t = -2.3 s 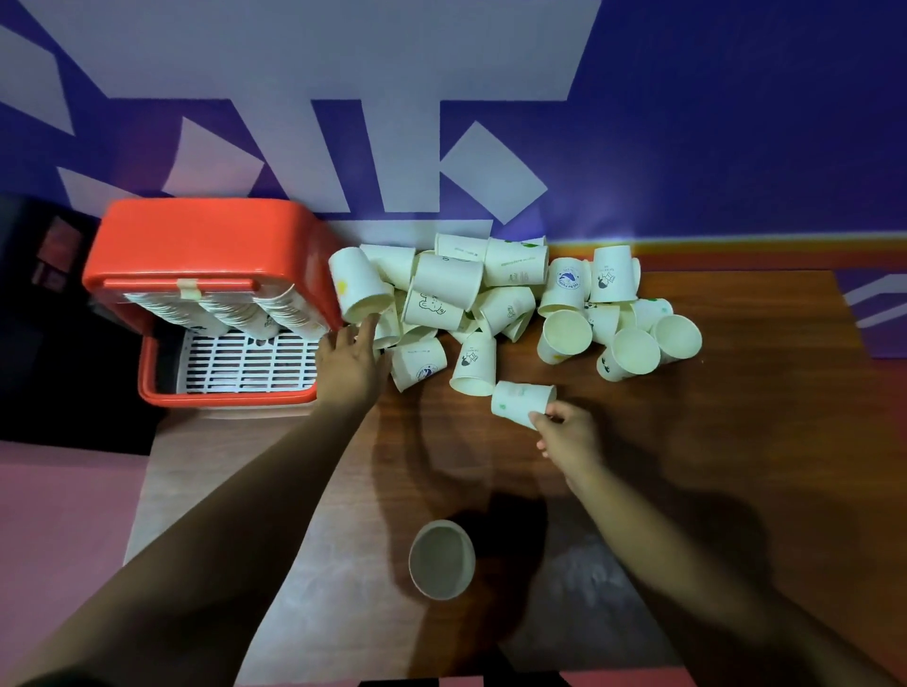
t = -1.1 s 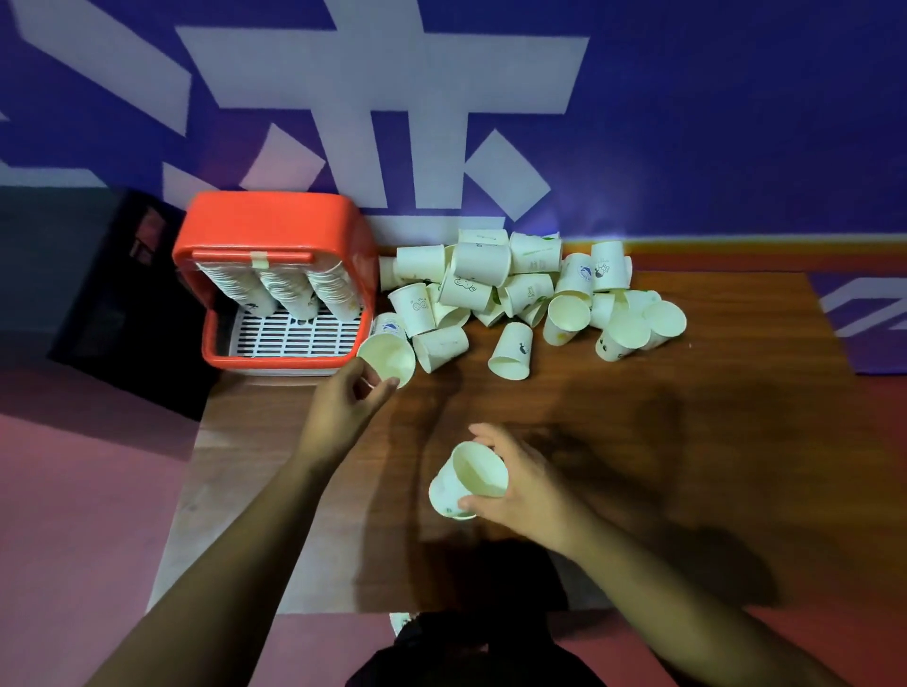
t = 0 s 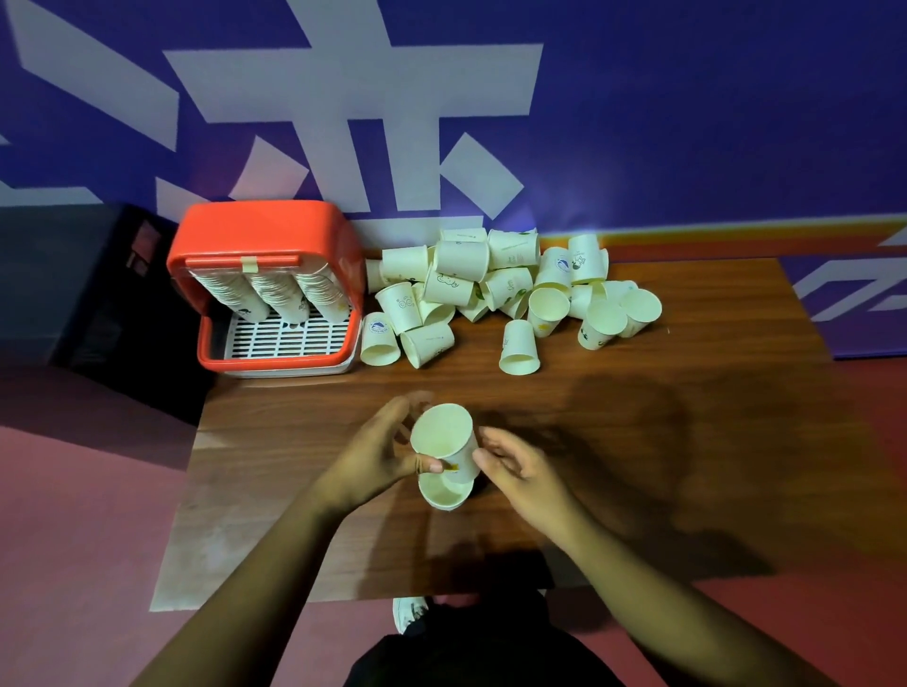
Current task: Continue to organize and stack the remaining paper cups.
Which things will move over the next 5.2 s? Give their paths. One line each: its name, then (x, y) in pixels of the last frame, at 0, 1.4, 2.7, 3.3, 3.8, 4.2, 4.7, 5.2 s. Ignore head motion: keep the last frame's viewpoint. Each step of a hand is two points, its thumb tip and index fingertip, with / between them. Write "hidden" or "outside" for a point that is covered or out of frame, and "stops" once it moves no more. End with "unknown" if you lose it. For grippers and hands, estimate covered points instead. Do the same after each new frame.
stack of white paper cups: (445, 490) (463, 388) (507, 346) (519, 359) (552, 356) (555, 366) (573, 373) (545, 391)
white paper cup: (639, 310) (639, 310) (639, 310) (639, 310) (639, 310) (636, 313) (607, 342) hidden
left hand: (445, 465)/(438, 404) (471, 369)/(457, 356) (511, 371)/(502, 331) (526, 381)/(514, 340) (560, 379)/(545, 337) (568, 387)/(549, 350) (588, 398)/(566, 357) (560, 394)/(537, 372)
right hand: (473, 455)/(474, 430) (533, 349)/(552, 353) (580, 312)/(594, 306) (616, 328)/(618, 324) (616, 315)/(615, 316) (644, 327)/(642, 322) (625, 349)/(624, 352) (575, 343)/(563, 341)

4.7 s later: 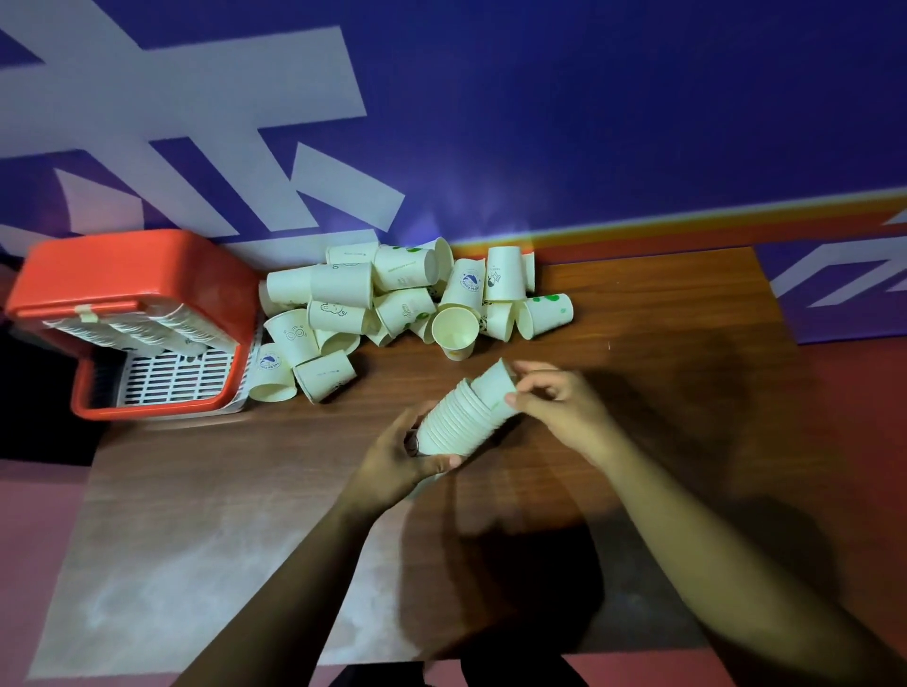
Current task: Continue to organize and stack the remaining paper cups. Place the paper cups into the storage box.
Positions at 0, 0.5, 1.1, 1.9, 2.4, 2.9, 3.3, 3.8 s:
stack of white paper cups: (456, 424) (404, 458) (246, 477) (26, 380) (83, 371) (95, 356) stops
left hand: (461, 461)/(445, 406) (409, 468)/(401, 431) (231, 457)/(258, 442) (31, 416)/(25, 376) (75, 400)/(73, 366) (83, 385)/(80, 352) (66, 405)/(68, 390) (232, 421)/(239, 407)
right hand: (509, 400)/(509, 402) (428, 405)/(430, 393) (254, 423)/(270, 382) (40, 406)/(39, 357) (87, 396)/(98, 358) (107, 384)/(118, 343) (108, 391)/(129, 360) (314, 387)/(343, 371)

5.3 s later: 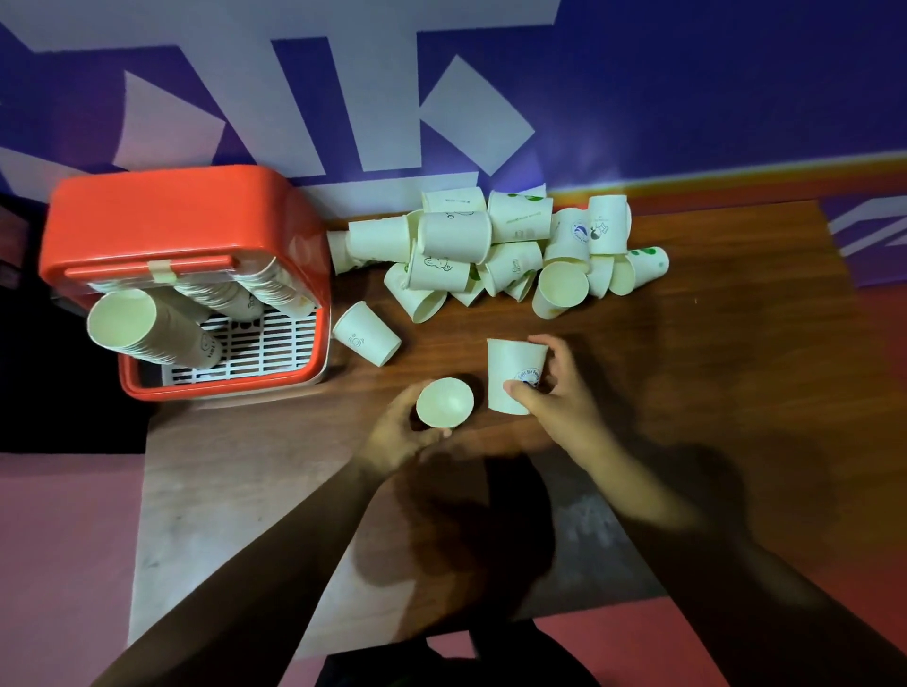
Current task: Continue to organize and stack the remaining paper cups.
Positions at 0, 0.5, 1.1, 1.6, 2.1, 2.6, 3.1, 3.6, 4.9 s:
white paper cup: (445, 404) (454, 428) (450, 424) (454, 431) (464, 415) (470, 413) (469, 414) (455, 416) (455, 416)
paper cup with blue logo: (516, 375) (467, 391) hidden hidden hidden hidden hidden hidden hidden
white paper cup with small print: (367, 333) (369, 335) (394, 355) (444, 381) hidden hidden hidden hidden hidden
paper cup with yellow print: (560, 288) (560, 288) (560, 288) (560, 288) (551, 319) (504, 367) hidden hidden hidden
paper cup with panda print: (599, 275) (599, 275) (599, 275) (599, 275) (599, 275) (599, 275) (599, 275) (518, 361) (528, 380)
paper cup with line drawing: (439, 271) (439, 271) (439, 271) (439, 271) (439, 271) (439, 271) (439, 271) hidden (448, 372)
left hand: (449, 437)/(438, 388) (360, 369)/(352, 339) (367, 353)/(368, 330) (422, 400)/(423, 392) (454, 446)/(455, 443) (405, 334)/(398, 314) (442, 326)/(403, 267) (454, 307)/(428, 266) (430, 390)/(421, 386)
right hand: (504, 385)/(529, 338) (469, 419)/(485, 408) (460, 440)/(471, 397) (561, 322)/(579, 296) (563, 333)/(566, 327) (517, 394)/(527, 394) (471, 444)/(465, 378) (519, 383)/(549, 350) (530, 377)/(561, 349)

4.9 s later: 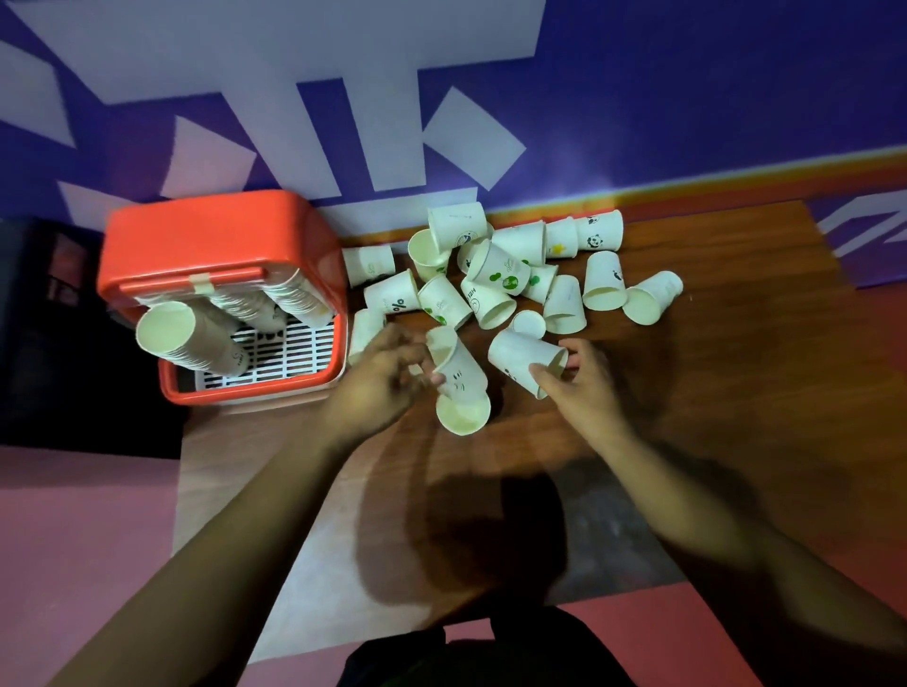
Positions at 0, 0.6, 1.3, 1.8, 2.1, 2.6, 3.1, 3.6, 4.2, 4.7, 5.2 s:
white paper cup: (463, 412) (463, 407) (457, 409) (462, 413) (462, 413) (462, 413) (471, 410) (487, 434) (471, 422) (520, 397) (519, 397)
paper cup with line drawing: (455, 364) (459, 402) hidden hidden hidden hidden hidden hidden hidden hidden hidden
paper cup with green print: (366, 334) (366, 334) (370, 332) (388, 340) (399, 358) (419, 363) hidden hidden hidden hidden hidden
paper cup with green print: (527, 326) (527, 326) (527, 326) (515, 330) (518, 338) (540, 322) (556, 343) (520, 387) hidden hidden hidden
paper cup with blue logo: (564, 305) (564, 305) (564, 305) (564, 305) (564, 305) (564, 305) (564, 305) (564, 305) (561, 303) (569, 329) (579, 348)
left hand: (440, 379)/(431, 376) (465, 439)/(455, 371) (385, 352)/(373, 322) (409, 365)/(403, 354) (405, 384)/(378, 346) (427, 383)/(402, 351) (496, 436)/(477, 372) (510, 409)/(483, 347) (495, 454)/(471, 394) (544, 401)/(501, 350) (452, 320)/(439, 277)
right hand: (531, 367)/(560, 342) (530, 379)/(563, 342) (445, 433)/(449, 371) (508, 345)/(528, 320) (529, 357)/(528, 342) (546, 335)/(559, 331) (574, 333)/(583, 323) (532, 367)/(515, 378) (548, 324)/(569, 293) (571, 343)/(580, 331) (580, 355)/(604, 334)

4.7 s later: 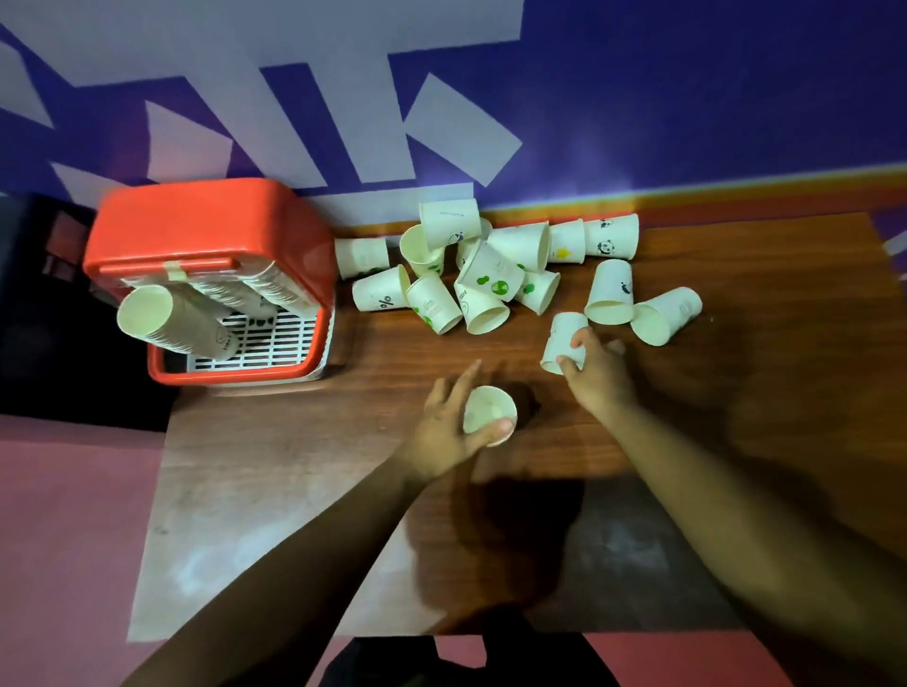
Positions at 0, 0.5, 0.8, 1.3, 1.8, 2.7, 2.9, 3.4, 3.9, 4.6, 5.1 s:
white paper cup: (489, 415) (488, 415) (488, 415) (478, 417) (486, 421) (486, 421) (486, 421) (486, 421) (486, 421) (479, 424) (487, 437)
paper cup with blue logo: (564, 343) (571, 365) (530, 373) hidden hidden hidden hidden hidden hidden hidden hidden
paper cup with green print: (434, 303) (442, 305) (440, 311) (413, 325) (471, 395) hidden hidden hidden hidden hidden hidden
paper cup with green print: (490, 271) (490, 271) (490, 271) (490, 271) (490, 271) (467, 338) (462, 340) (393, 315) (318, 331) (470, 410) hidden
white paper cup with small print: (480, 307) (480, 307) (480, 307) (480, 307) (480, 307) (411, 313) (413, 314) (406, 289) (405, 319) (510, 321) (501, 366)
left hand: (509, 424)/(477, 362) (436, 323)/(428, 277) (430, 305)/(423, 283) (408, 325)/(402, 323) (475, 428)/(477, 358) (407, 331)/(392, 307) (426, 340)/(417, 326) (398, 310)/(390, 291) (332, 330)/(319, 307) (478, 445)/(493, 380) (511, 397)/(475, 321)
right hand: (560, 359)/(573, 346) (567, 374)/(599, 352) (543, 369)/(560, 330) (470, 439)/(468, 382) (551, 371)/(568, 353) (482, 346)/(506, 314) (470, 363)/(486, 333) (416, 329)/(420, 315) (396, 315)/(419, 294) (529, 308)/(533, 309) (526, 358)/(514, 358)

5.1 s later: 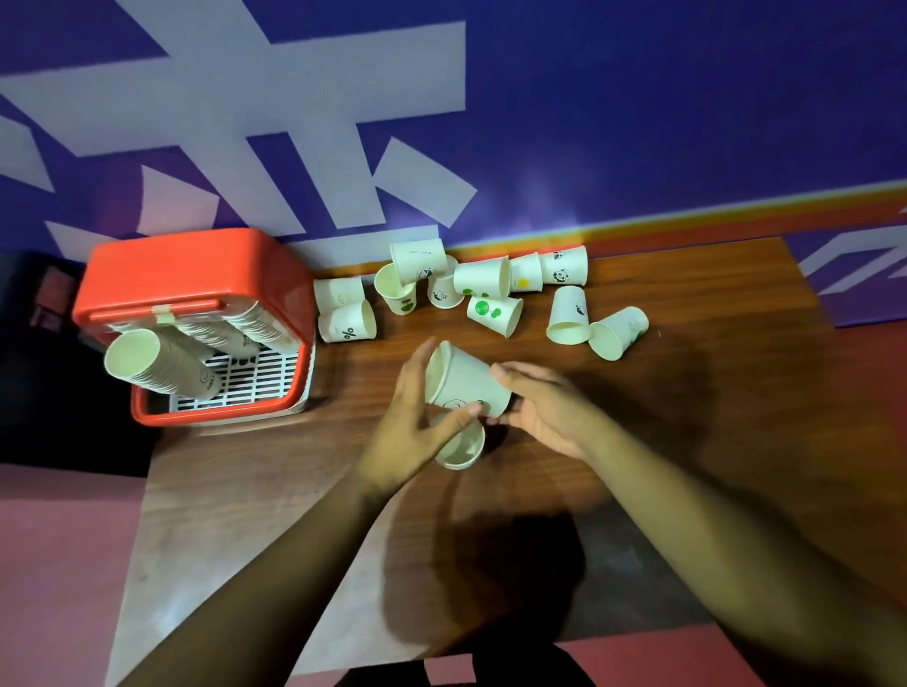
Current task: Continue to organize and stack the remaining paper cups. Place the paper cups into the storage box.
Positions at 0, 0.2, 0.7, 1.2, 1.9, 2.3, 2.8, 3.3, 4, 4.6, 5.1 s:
white paper cup: (459, 445) (459, 445) (462, 438) (462, 428) (366, 425) (238, 448) (168, 373) (208, 367) stops
paper cup with black print: (568, 314) (568, 314) (567, 305) (556, 337) (397, 397) hidden hidden hidden hidden hidden hidden
left hand: (478, 406)/(443, 342) (469, 398)/(438, 342) (477, 479)/(463, 408) (474, 462)/(446, 404) (384, 459)/(364, 391) (260, 468)/(243, 409) (189, 407)/(164, 355) (201, 396)/(206, 369) (198, 403)/(199, 362) (251, 424)/(252, 413) (447, 338)/(443, 315)
right hand: (491, 373)/(481, 374) (492, 367)/(484, 372) (538, 323)/(551, 295) (547, 354)/(559, 335) (382, 406)/(385, 355) (258, 393)/(252, 394) (187, 410)/(186, 351) (221, 395)/(233, 349) (223, 386)/(239, 361) (316, 370)/(325, 349) (516, 325)/(525, 312)

